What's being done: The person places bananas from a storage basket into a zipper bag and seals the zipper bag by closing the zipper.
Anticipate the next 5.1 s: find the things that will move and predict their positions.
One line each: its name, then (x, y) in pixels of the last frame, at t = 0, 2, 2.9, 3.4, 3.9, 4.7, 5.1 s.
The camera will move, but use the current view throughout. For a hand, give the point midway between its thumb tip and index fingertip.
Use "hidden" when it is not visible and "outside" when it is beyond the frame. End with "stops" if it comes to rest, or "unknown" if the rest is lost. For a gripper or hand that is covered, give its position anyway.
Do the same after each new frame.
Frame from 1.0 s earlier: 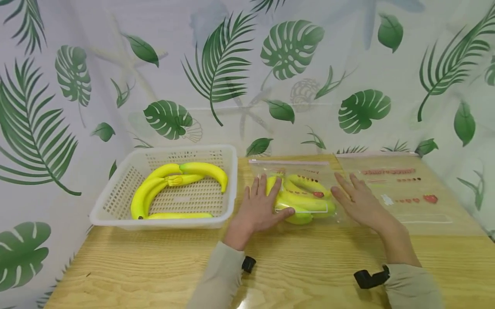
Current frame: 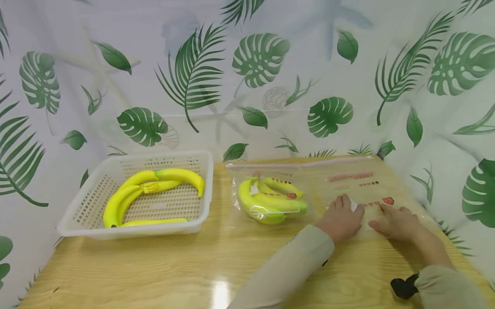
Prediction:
clear zipper bag with pink seal: (360, 196) (352, 192) (358, 197) (365, 195) (366, 194) (364, 199) (346, 194)
left hand: (358, 211) (347, 223) (355, 235) (332, 229) (321, 209) (316, 197) (313, 189)

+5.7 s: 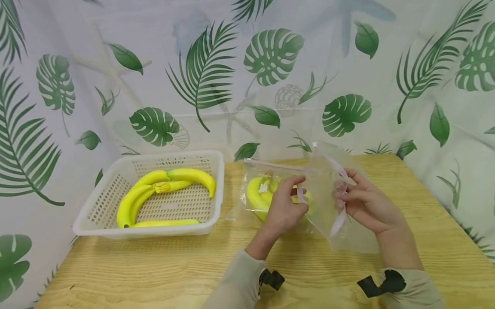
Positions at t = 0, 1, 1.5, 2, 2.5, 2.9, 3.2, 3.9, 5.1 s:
clear zipper bag with pink seal: (340, 202) (322, 204) (303, 203) (298, 198) (294, 198) stops
left hand: (307, 188) (288, 188) (271, 188) (268, 184) (269, 184) (268, 184) (263, 180) (194, 165) (208, 180)
right hand: (339, 182) (329, 183) (325, 173) (315, 175) (311, 174) (309, 174) (308, 174) (303, 174) (303, 176)

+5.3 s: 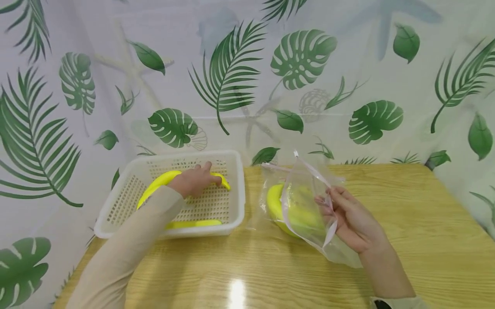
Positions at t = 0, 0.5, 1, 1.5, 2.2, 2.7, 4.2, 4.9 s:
clear zipper bag with pink seal: (317, 209) (316, 211) (316, 212) (327, 213) (331, 213) (332, 213) (327, 217) (322, 212)
single banana with green tip: (214, 176) (207, 162) (219, 170) (270, 193) (280, 200) (284, 202) (293, 205) (309, 215)
left hand: (221, 184) (220, 170) (236, 163) (279, 184) (293, 192) (293, 194) (290, 197) (286, 191)
right hand: (331, 187) (328, 187) (324, 188) (321, 188) (325, 187) (326, 187) (326, 186) (340, 181)

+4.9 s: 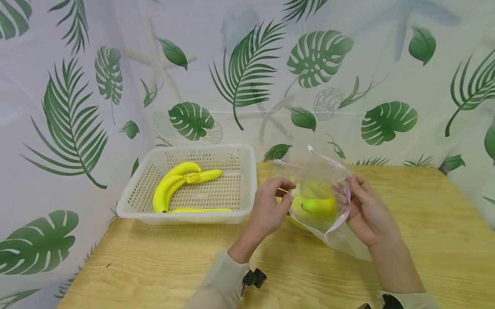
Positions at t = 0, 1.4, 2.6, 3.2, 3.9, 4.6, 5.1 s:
clear zipper bag with pink seal: (333, 206) (345, 211) (338, 209) (336, 214) stops
single banana with green tip: (319, 206) (330, 214) hidden hidden hidden hidden hidden
bunch of two bananas: (168, 186) (168, 186) (168, 186) (168, 186) (167, 187) (166, 177) (173, 165)
left hand: (297, 185) (316, 196) (248, 162) (184, 183) (188, 194) (185, 182) (195, 167)
right hand: (351, 177) (364, 182) (351, 184) (344, 186) stops

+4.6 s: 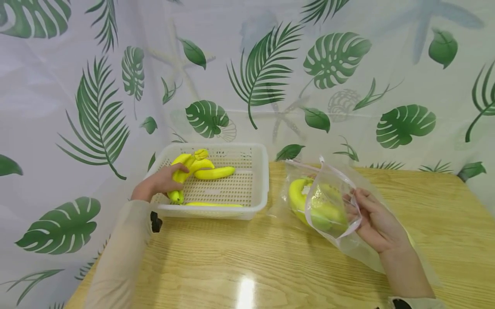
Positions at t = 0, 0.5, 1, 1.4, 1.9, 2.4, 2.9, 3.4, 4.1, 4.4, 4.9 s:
clear zipper bag with pink seal: (348, 218) (348, 217) (349, 216) (351, 216) (359, 218) (356, 219) (354, 219) (351, 220) stops
bunch of two bananas: (182, 172) (190, 160) (219, 163) (262, 182) (304, 189) (311, 191) (314, 198) (321, 210) (323, 216) (326, 219) (329, 221)
left hand: (198, 178) (209, 164) (235, 166) (274, 181) (310, 188) (317, 186) (315, 191) (317, 195) stops

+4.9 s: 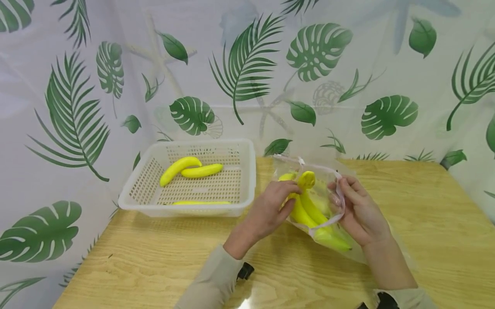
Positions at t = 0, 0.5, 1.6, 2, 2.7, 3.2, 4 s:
clear zipper bag with pink seal: (334, 215) (331, 212) (339, 206) (344, 203) (384, 182) (399, 179) (380, 198)
bunch of two bananas: (312, 214) (311, 212) (323, 212) (326, 209) (370, 197) (382, 197) (385, 211)
left hand: (301, 191) (297, 184) (308, 192) (308, 182) (339, 153) (352, 155) (333, 183)
right hand: (342, 179) (344, 178) (356, 175) (363, 169) (424, 135) unknown

